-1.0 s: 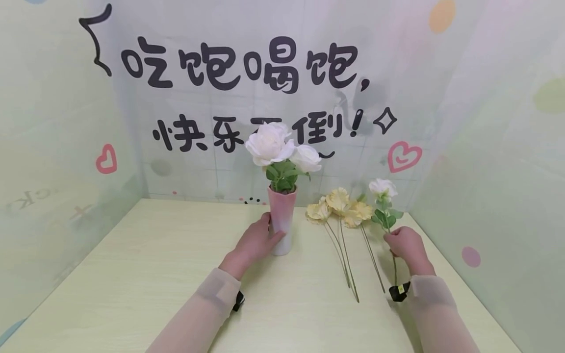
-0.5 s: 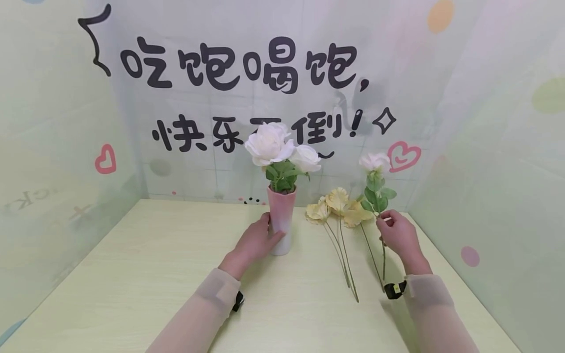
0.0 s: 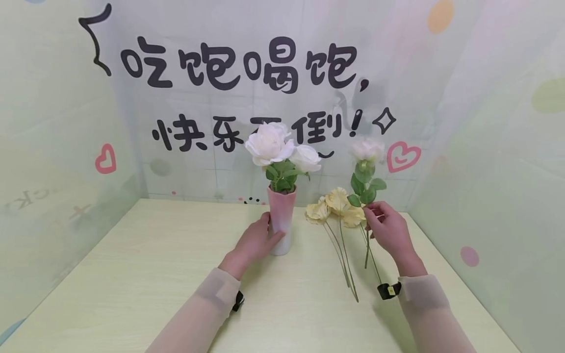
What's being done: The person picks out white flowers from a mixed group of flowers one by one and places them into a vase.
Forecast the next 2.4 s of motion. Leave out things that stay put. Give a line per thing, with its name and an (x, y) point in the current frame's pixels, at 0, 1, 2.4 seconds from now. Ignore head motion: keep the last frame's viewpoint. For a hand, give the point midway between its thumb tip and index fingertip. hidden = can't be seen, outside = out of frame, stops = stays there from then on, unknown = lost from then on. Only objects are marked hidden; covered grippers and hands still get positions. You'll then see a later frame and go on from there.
white rose with leafy stem: (366, 183) (371, 130) (294, 163)
right hand: (356, 210) (339, 166) (285, 183)

